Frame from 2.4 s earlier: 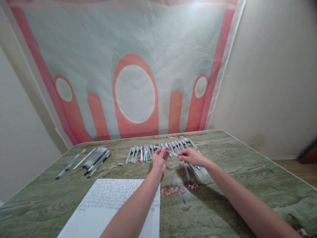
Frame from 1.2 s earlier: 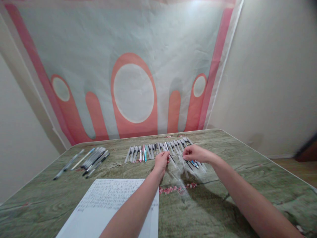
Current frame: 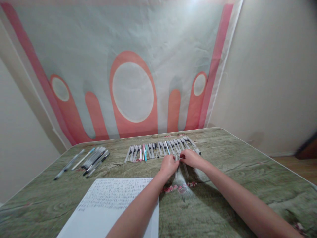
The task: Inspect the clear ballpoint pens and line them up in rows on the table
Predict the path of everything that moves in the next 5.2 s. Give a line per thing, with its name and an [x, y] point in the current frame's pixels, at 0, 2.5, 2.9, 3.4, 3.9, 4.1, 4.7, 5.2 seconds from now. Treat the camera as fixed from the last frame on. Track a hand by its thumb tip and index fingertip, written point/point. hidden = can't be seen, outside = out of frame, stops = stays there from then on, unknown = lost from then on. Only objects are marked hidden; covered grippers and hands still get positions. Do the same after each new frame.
clear pen with black grip: hidden [150, 153] [163, 162] [165, 165] [166, 167] stops
left hand: [178, 161]/[177, 163] [151, 143]/[152, 144] [163, 151]/[165, 151] [164, 153]/[168, 153] [167, 153]/[171, 155] [170, 154]/[173, 156] [171, 155]/[174, 158] [169, 157]/[169, 156]
right hand: [182, 160]/[181, 159] [153, 217]/[146, 199] [171, 187]/[171, 186] [181, 181]/[181, 182] [169, 150]/[171, 155] [169, 148]/[172, 155] [173, 145]/[175, 150] [172, 154]/[175, 155]

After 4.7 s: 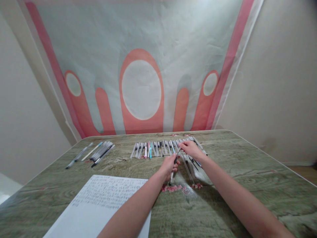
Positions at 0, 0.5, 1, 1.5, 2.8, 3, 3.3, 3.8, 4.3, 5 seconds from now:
right hand: [180, 145]/[181, 150] [178, 153]/[180, 154] [180, 152]/[181, 153] [179, 160]/[180, 162] [176, 148]/[177, 152] [176, 149]/[176, 152] [176, 150]/[176, 153] [176, 149]/[176, 152] [181, 145]/[180, 146] [188, 137]/[188, 140]

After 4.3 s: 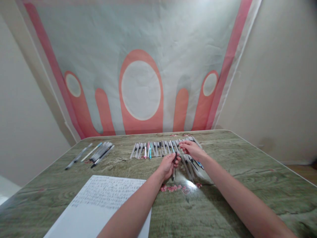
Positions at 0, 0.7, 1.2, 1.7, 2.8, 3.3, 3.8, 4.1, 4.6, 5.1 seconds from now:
clear pen with dark tip: hidden hidden hidden hidden hidden hidden [104, 154] [147, 145] [167, 167] [165, 168]
left hand: [175, 153]/[179, 155] [180, 157]/[182, 161] [175, 153]/[175, 157] [177, 157]/[177, 157] [175, 157]/[175, 155] [121, 148]/[120, 146] [114, 149]/[113, 150] [147, 142]/[149, 143] [170, 154]/[172, 157] [169, 152]/[172, 156]
right hand: [180, 145]/[179, 146] [187, 137]/[187, 139] [178, 150]/[181, 153] [179, 153]/[181, 156] [179, 157]/[181, 157] [172, 164]/[175, 164] [174, 160]/[176, 162] [177, 147]/[177, 149] [170, 148]/[170, 151] [168, 150]/[168, 153]

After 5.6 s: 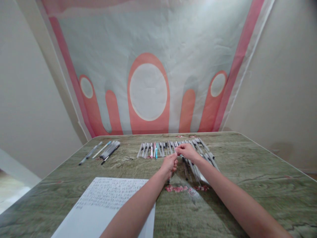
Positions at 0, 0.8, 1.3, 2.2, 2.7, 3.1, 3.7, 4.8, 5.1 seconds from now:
clear pen with dark tip: [172, 168] [175, 169] [175, 169] [173, 168] [174, 169] [173, 167] [173, 167] [175, 162] [168, 154]
left hand: [177, 153]/[179, 156] [175, 155]/[177, 155] [175, 154]/[178, 154] [178, 155]/[177, 157] [178, 155]/[177, 158] [175, 154]/[175, 155] [174, 154]/[174, 155] [171, 150]/[173, 150] [160, 147]/[160, 144]
right hand: [176, 149]/[177, 153] [179, 155]/[181, 156] [178, 150]/[178, 155] [178, 150]/[179, 154] [181, 147]/[181, 151] [182, 160]/[181, 161] [184, 159]/[181, 160] [176, 149]/[177, 156] [175, 157]/[178, 164]

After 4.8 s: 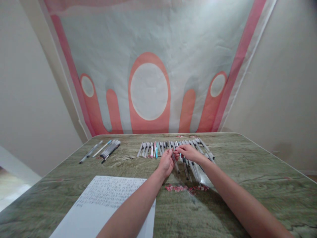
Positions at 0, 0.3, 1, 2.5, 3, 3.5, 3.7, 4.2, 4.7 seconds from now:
clear pen with dark tip: [175, 161] [168, 154] [170, 151] stops
left hand: [171, 149]/[173, 150] [160, 146]/[160, 144] [166, 148]/[166, 147] stops
right hand: [176, 149]/[177, 155] [175, 156]/[178, 164] [177, 156]/[178, 161] [176, 153]/[179, 157] [177, 152]/[178, 158] [177, 153]/[179, 157] stops

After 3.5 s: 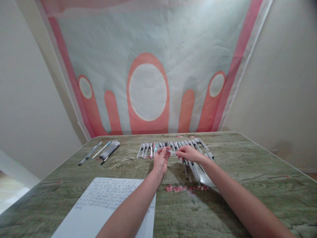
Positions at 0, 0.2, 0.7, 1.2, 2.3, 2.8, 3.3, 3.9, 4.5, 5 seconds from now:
clear pen with dark tip: [168, 151] [168, 151] [168, 151] [169, 151] [177, 164] [178, 171] [179, 170] [181, 167] [183, 171] [182, 171]
left hand: [165, 148]/[164, 150] [164, 148]/[163, 149] [165, 148]/[164, 149] [165, 148]/[163, 149] [176, 155]/[175, 156] [178, 162]/[175, 157] [178, 160]/[175, 156] [180, 160]/[178, 158] [175, 162]/[176, 159] [177, 164]/[177, 161]
right hand: [176, 153]/[178, 158] [177, 156]/[178, 156] [177, 154]/[178, 156] [178, 155]/[179, 158] [184, 160]/[184, 158] [181, 162]/[182, 160] [183, 160]/[182, 160] [180, 153]/[179, 150] [179, 158]/[178, 155] [180, 156]/[179, 156]

